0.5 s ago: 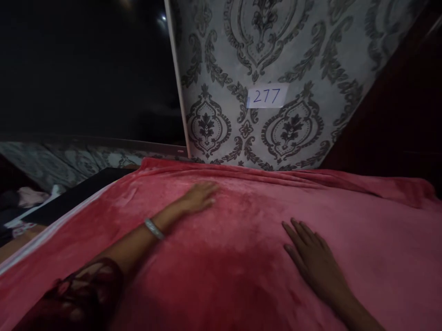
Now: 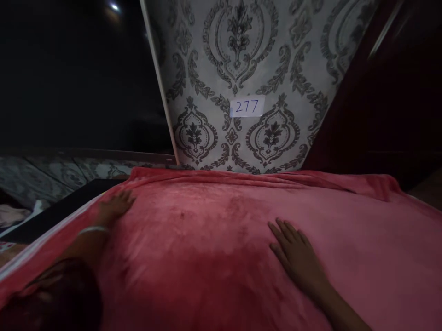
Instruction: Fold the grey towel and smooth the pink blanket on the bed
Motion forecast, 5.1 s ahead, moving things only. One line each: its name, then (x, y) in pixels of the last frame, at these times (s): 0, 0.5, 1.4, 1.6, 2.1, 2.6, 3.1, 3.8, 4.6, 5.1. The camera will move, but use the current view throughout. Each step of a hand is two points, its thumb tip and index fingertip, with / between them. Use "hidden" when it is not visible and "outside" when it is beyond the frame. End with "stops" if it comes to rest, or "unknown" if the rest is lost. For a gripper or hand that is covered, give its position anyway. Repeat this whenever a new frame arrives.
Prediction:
pink plush blanket: (231, 244) (231, 244) (231, 244) (231, 244) (231, 244) (235, 245) (241, 244) (248, 248) (240, 241) (243, 257)
right hand: (271, 243)/(268, 225) (270, 243)/(268, 223) outside/(338, 294) outside/(338, 294) (362, 322)/(346, 299) (292, 246)/(288, 242) (285, 250)/(281, 249) (298, 250)/(296, 249) (303, 252)/(300, 252) (305, 252)/(304, 256)

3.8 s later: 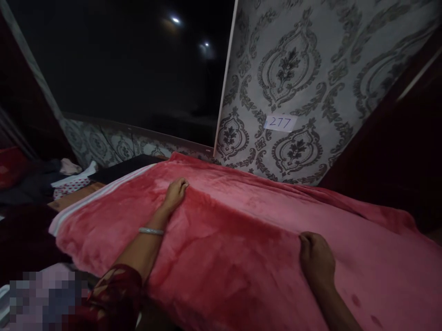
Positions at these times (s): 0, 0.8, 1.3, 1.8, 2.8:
pink plush blanket: (252, 241) (246, 234) (246, 247) (237, 239) (237, 246)
left hand: (185, 184)/(188, 188) (192, 188)/(189, 194) (195, 193)/(189, 193) (192, 192)/(186, 195) (160, 202)/(164, 205)
right hand: (300, 235)/(298, 238) (303, 242)/(300, 244) (305, 235)/(303, 243) (287, 245)/(292, 247) (319, 297)/(316, 296)

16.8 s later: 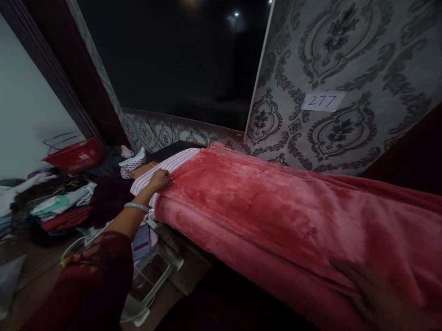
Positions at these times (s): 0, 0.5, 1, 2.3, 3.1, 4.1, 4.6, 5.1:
pink plush blanket: (297, 225) (299, 223) (290, 214) (294, 224) (282, 211) (234, 188) (223, 182) (231, 179)
left hand: (172, 178)/(170, 181) (179, 178)/(175, 181) (176, 165)/(174, 169) (166, 181)/(165, 182) (202, 189)/(204, 181) (189, 191)/(188, 180) (190, 194)/(191, 176) (191, 193)/(190, 177)

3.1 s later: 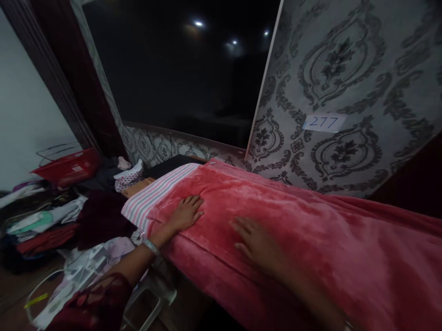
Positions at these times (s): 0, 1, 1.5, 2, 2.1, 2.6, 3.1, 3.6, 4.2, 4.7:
pink plush blanket: (294, 244) (237, 210) (225, 203) (234, 200) (243, 207) (258, 227) (268, 234) (271, 238) (291, 239) (310, 247)
left hand: (203, 211)/(204, 201) (188, 213)/(187, 199) (189, 216)/(191, 196) (190, 215)/(189, 197) (190, 214)/(189, 197) (195, 210)/(190, 197) (195, 209)/(190, 196) (168, 202)/(165, 208) (168, 199)/(163, 199) unknown
right hand: (237, 243)/(229, 225) (215, 169)/(213, 172) (208, 162)/(206, 163) unknown

